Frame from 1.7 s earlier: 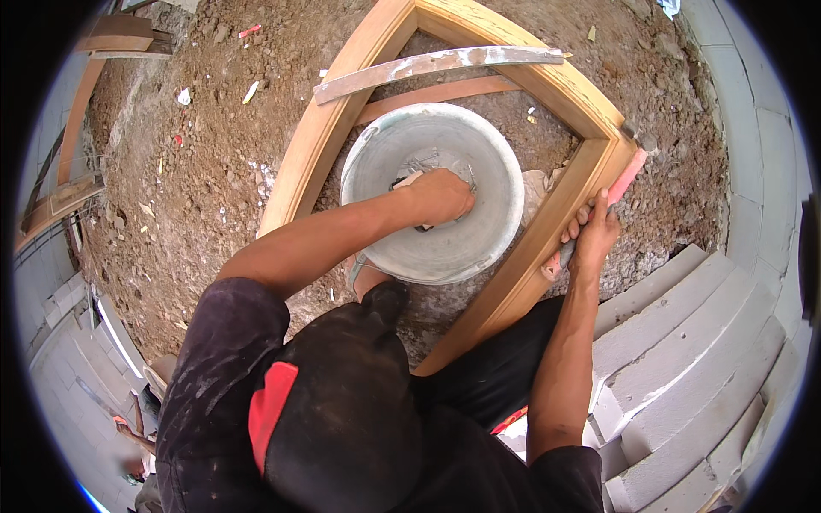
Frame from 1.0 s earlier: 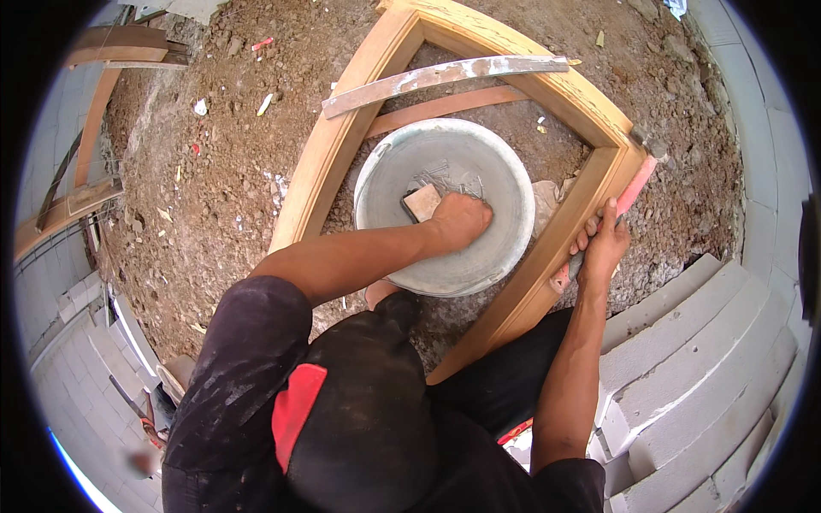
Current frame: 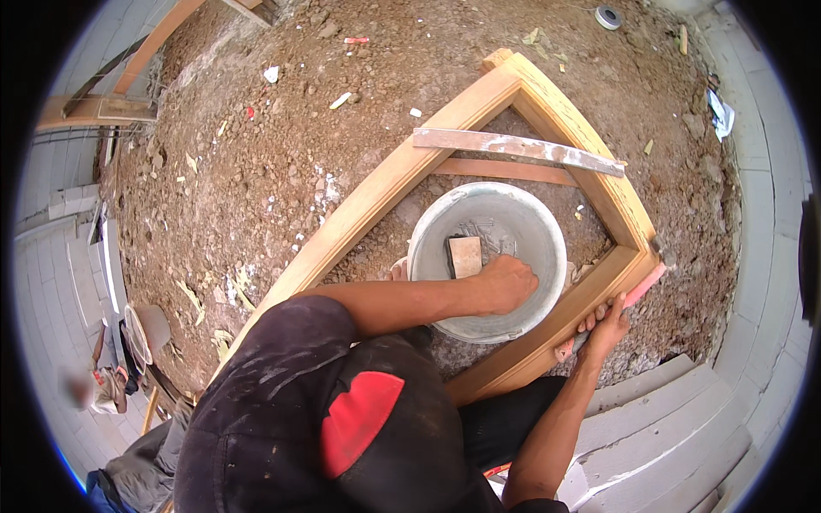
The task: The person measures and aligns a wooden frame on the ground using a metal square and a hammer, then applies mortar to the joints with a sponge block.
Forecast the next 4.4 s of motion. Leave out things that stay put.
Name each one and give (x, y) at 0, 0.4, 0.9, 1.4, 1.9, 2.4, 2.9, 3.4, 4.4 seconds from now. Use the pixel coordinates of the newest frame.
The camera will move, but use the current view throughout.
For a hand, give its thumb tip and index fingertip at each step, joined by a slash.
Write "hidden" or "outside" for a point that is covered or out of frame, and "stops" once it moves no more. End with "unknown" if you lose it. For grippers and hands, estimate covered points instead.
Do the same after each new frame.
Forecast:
red-handled ball-peen hammer: (639, 290) (640, 293) (639, 290) (639, 291) (640, 290) (589, 220) (493, 194) (486, 186) (477, 169)
small steel nail: hidden (552, 271) (420, 126) (417, 133) (417, 136) (413, 135) (428, 137) stops
left hand: (519, 287)/(518, 281) (530, 284)/(540, 278) (427, 133)/(430, 127) (423, 136)/(423, 131) (424, 139)/(425, 133) (419, 140)/(420, 134) (424, 143)/(427, 134) (429, 142)/(433, 134) (431, 142)/(433, 137)
right hand: (624, 294)/(609, 306) (629, 297)/(614, 309) (627, 295)/(612, 310) (628, 294)/(611, 306) (629, 294)/(612, 305) (567, 262)/(553, 282) (485, 245)/(488, 254) (480, 236)/(489, 240) (468, 228)/(486, 230)

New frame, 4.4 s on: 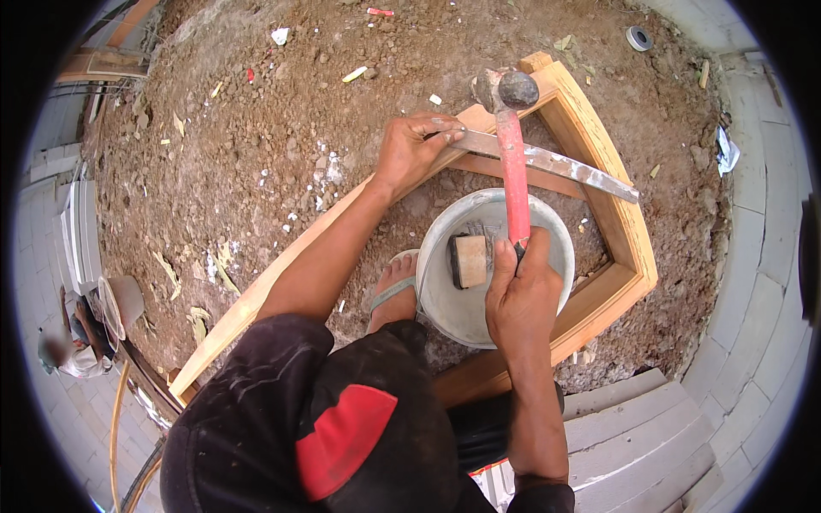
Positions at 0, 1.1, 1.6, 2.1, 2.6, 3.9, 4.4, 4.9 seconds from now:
red-handled ball-peen hammer: (514, 180) (521, 180) (534, 183) (555, 179) (639, 214) (624, 268) (500, 179) (512, 197)
left hand: (458, 136)/(460, 130) (448, 138)/(442, 140) (445, 141)/(437, 143) (442, 138)/(437, 143) (443, 139)/(436, 142) (446, 138)/(439, 142) (447, 135)/(440, 141) (397, 96)/(421, 124)
right hand: (499, 240)/(513, 243) (504, 244)/(516, 247) (514, 251)/(524, 253) (517, 250)/(527, 257) (547, 265)/(549, 257) (543, 278)/(542, 268) (507, 231)/(519, 238) (493, 249)/(508, 252)

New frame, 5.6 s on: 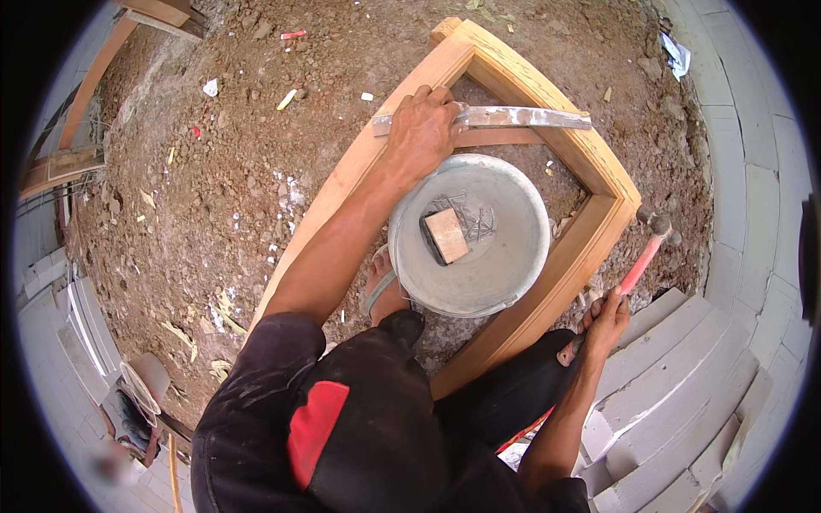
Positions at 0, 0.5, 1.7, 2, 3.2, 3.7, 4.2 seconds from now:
red-handled ball-peen hammer: (635, 272) (615, 269) (616, 266) (616, 264) (619, 264) (587, 200) (504, 195)
left hand: (459, 131)/(457, 115) (459, 222)/(462, 220) (464, 207)/(462, 209) (453, 196)/(453, 196) (362, 127)/(364, 116) (379, 131)/(380, 123) (376, 131)/(380, 124)
right hand: (619, 286)/(606, 302) (603, 270)/(589, 285) (603, 268)/(587, 281) (602, 267)/(588, 280) (608, 267)/(592, 280) (563, 227)/(550, 241) (483, 240)/(483, 247)

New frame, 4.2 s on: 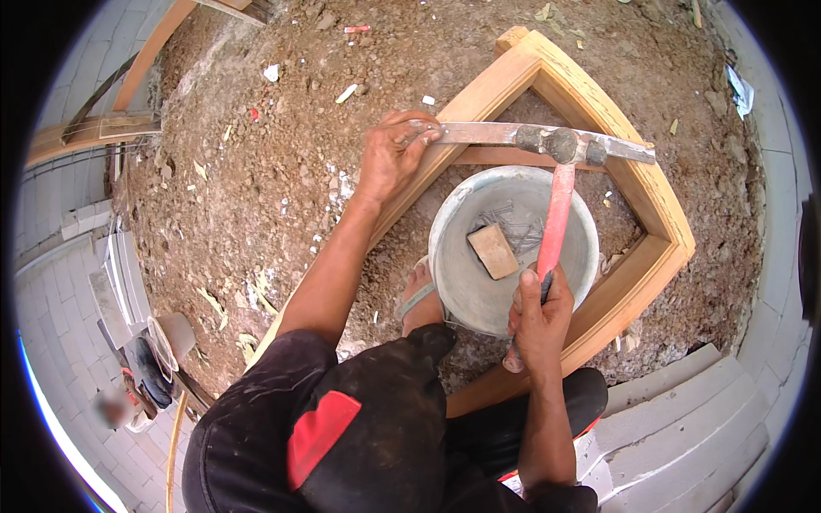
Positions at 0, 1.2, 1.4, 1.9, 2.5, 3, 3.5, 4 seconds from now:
red-handled ball-peen hammer: (557, 223) (484, 186) (484, 181) (518, 181) (504, 169) (526, 159) (612, 215) (494, 179)
left hand: (433, 136)/(438, 130) (435, 145)/(439, 132) (435, 146)/(436, 136) (452, 150)/(445, 118) (448, 150)/(447, 118) stops
right hand: (528, 268)/(527, 275) (492, 245)/(514, 243) (502, 236)/(522, 233) (509, 244)/(523, 238) (519, 222)/(533, 219) (524, 218)/(537, 224) (534, 253)/(543, 252) (513, 230)/(528, 229)

